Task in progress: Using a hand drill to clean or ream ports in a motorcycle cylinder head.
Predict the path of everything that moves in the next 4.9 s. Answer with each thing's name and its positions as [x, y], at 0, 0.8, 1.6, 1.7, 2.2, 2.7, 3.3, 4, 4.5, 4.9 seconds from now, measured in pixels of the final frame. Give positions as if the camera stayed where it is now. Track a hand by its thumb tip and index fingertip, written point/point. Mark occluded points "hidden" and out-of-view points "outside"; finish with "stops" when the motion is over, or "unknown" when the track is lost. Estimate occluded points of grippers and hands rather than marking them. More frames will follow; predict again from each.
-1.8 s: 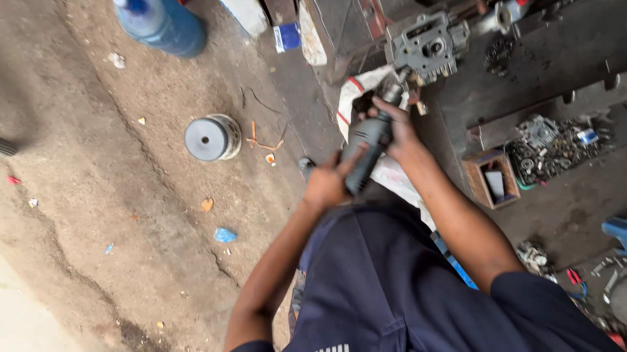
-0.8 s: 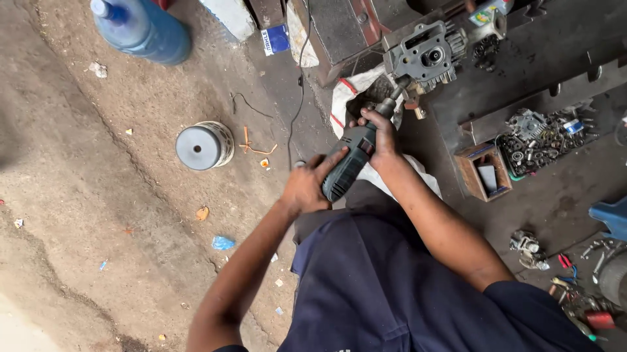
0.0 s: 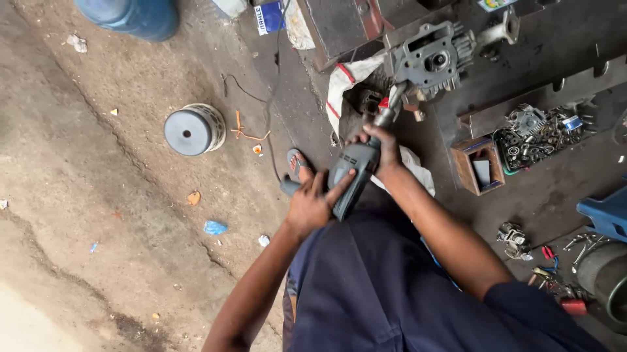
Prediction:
teal corded hand drill: [355, 168] [356, 159] [363, 161] [363, 162] [368, 117] [379, 109] [363, 74] [367, 89] [341, 108] [347, 94]
left hand: [341, 208]/[352, 169] [344, 201]/[350, 153] [357, 209]/[354, 161] [351, 213]/[346, 162] [381, 145]/[376, 125] [387, 131]/[392, 124] [378, 70]/[372, 76] [363, 100]/[361, 98] [328, 128]/[324, 114] [328, 120]/[342, 91]
right hand: [367, 124]/[362, 114] [370, 118]/[368, 114] [369, 108]/[369, 105] [371, 111]/[370, 116] [368, 97]/[372, 61] [369, 100]/[369, 91] [386, 59]/[392, 48] [360, 84]/[361, 73] [339, 118]/[351, 91] [345, 100]/[358, 82]

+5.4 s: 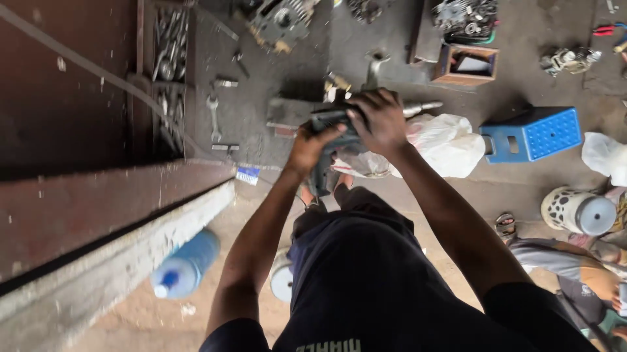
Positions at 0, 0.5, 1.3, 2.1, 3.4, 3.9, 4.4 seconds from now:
teal corded hand drill: [341, 119] [331, 116] [344, 136] [212, 169] [255, 86] stops
cylinder head with intake pipe: [372, 86] [372, 86] [372, 86] [372, 86] [401, 68] [415, 48] [409, 84]
metal vise handle: hidden hidden hidden hidden [402, 107] [393, 144] [381, 150]
left hand: [342, 128]/[341, 123] [334, 125]/[331, 121] [352, 172]/[320, 139] [240, 189]/[242, 183] [397, 135]/[343, 107] [401, 132]/[356, 92] [331, 111]/[299, 84]
right hand: [351, 112]/[351, 102] [340, 118]/[336, 96] [358, 72]/[353, 88] [233, 128]/[233, 134] [399, 79]/[375, 81] [385, 155]/[376, 149] [399, 151]/[415, 121]

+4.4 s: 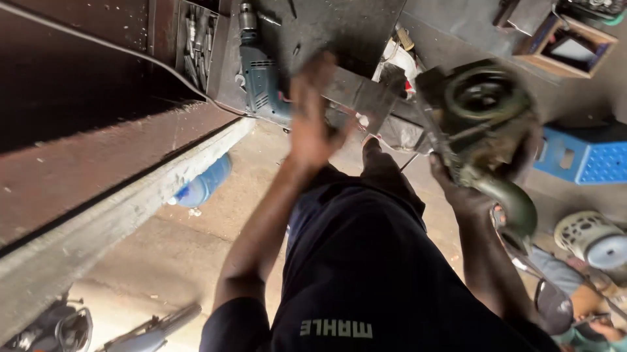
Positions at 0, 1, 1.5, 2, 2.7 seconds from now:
cylinder head with intake pipe: [480, 117] [422, 129] stops
left hand: [362, 111]/[330, 65] outside [394, 89]/[387, 51] [419, 137]/[420, 118] [319, 16]/[313, 13]
right hand: [433, 167]/[472, 141] [393, 155]/[462, 142] [436, 143]/[435, 125] [420, 145]/[418, 122] [434, 142]/[423, 125]

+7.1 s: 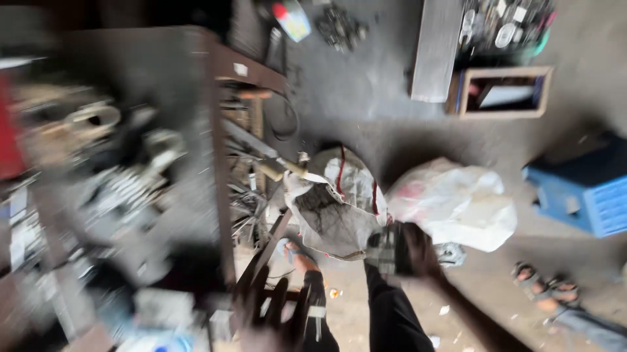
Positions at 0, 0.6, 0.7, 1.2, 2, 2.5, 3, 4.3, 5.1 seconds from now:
cylinder head with black hose: [390, 250] [288, 349] [272, 323] [228, 307] [251, 281] [250, 280] [256, 275] [256, 267] [265, 268]
metal vise handle: hidden [345, 232] [345, 232] [345, 232] [345, 232] [345, 232] hidden [356, 238] [366, 187]
left hand: [309, 291]/[291, 272] [225, 316]/[215, 295] [215, 325]/[204, 299] [217, 312]/[202, 263] [221, 275]/[214, 257] [216, 277]/[210, 257] [225, 271]/[219, 251] [227, 260]/[216, 240] [226, 277]/[221, 254]
right hand: [386, 283]/[401, 229] outside/[281, 344] [314, 347]/[249, 310] [267, 338]/[199, 274] [370, 245]/[378, 230] [340, 287]/[324, 282] [365, 201]/[359, 189] [385, 233]/[385, 225] [357, 180]/[355, 180]

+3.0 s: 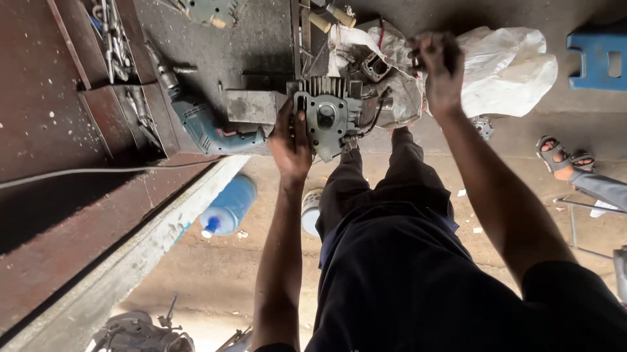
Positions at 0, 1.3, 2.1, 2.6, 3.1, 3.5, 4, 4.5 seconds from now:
cylinder head with black hose: [325, 117] [324, 113] [334, 111] [295, 127] [305, 124] [309, 114] [311, 104] [307, 117]
metal vise handle: hidden [390, 124] [385, 105] hidden hidden hidden hidden hidden
left hand: [298, 115]/[291, 99] [297, 109]/[287, 92] [299, 119]/[293, 102] [295, 168]/[278, 164] [306, 140]/[284, 135] [312, 119]/[291, 112] [265, 177]/[268, 161] [307, 145]/[314, 136]
right hand: [422, 47]/[412, 45] [413, 122]/[411, 120] [375, 102]/[371, 105] [307, 90]/[307, 78] [287, 100]/[290, 87] [290, 89]/[292, 82] [295, 78]/[300, 58] [321, 120]/[322, 109]

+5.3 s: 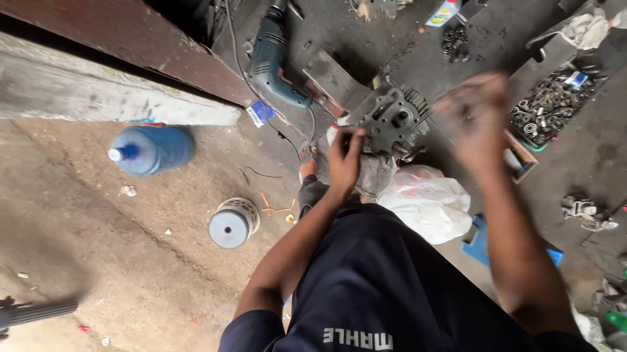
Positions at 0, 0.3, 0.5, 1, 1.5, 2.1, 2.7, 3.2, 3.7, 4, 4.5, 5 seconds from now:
teal corded hand drill: [267, 54] [267, 54] [267, 54] [267, 54] [292, 66] [331, 191] [350, 193] [354, 200] [357, 202] [351, 195] [354, 189] [359, 188]
left hand: [361, 130]/[362, 131] [354, 87]/[357, 95] [329, 36]/[331, 25] [312, 36]/[305, 4] [308, 85]/[274, 35] [304, 229]/[303, 203] [363, 232]/[340, 187] [369, 232]/[343, 188] [372, 234]/[348, 189] [370, 231]/[347, 186] [371, 223]/[348, 180] [373, 219]/[347, 176]
right hand: [440, 99]/[448, 102] [403, 123]/[411, 109] [439, 163]/[446, 155] [426, 234]/[433, 232] [373, 160]/[385, 146] [373, 155]/[360, 151] [373, 151]/[358, 155] [371, 153]/[356, 159] [376, 152]/[361, 161] [371, 150]/[359, 144] [373, 147]/[358, 156] [377, 144]/[361, 154]

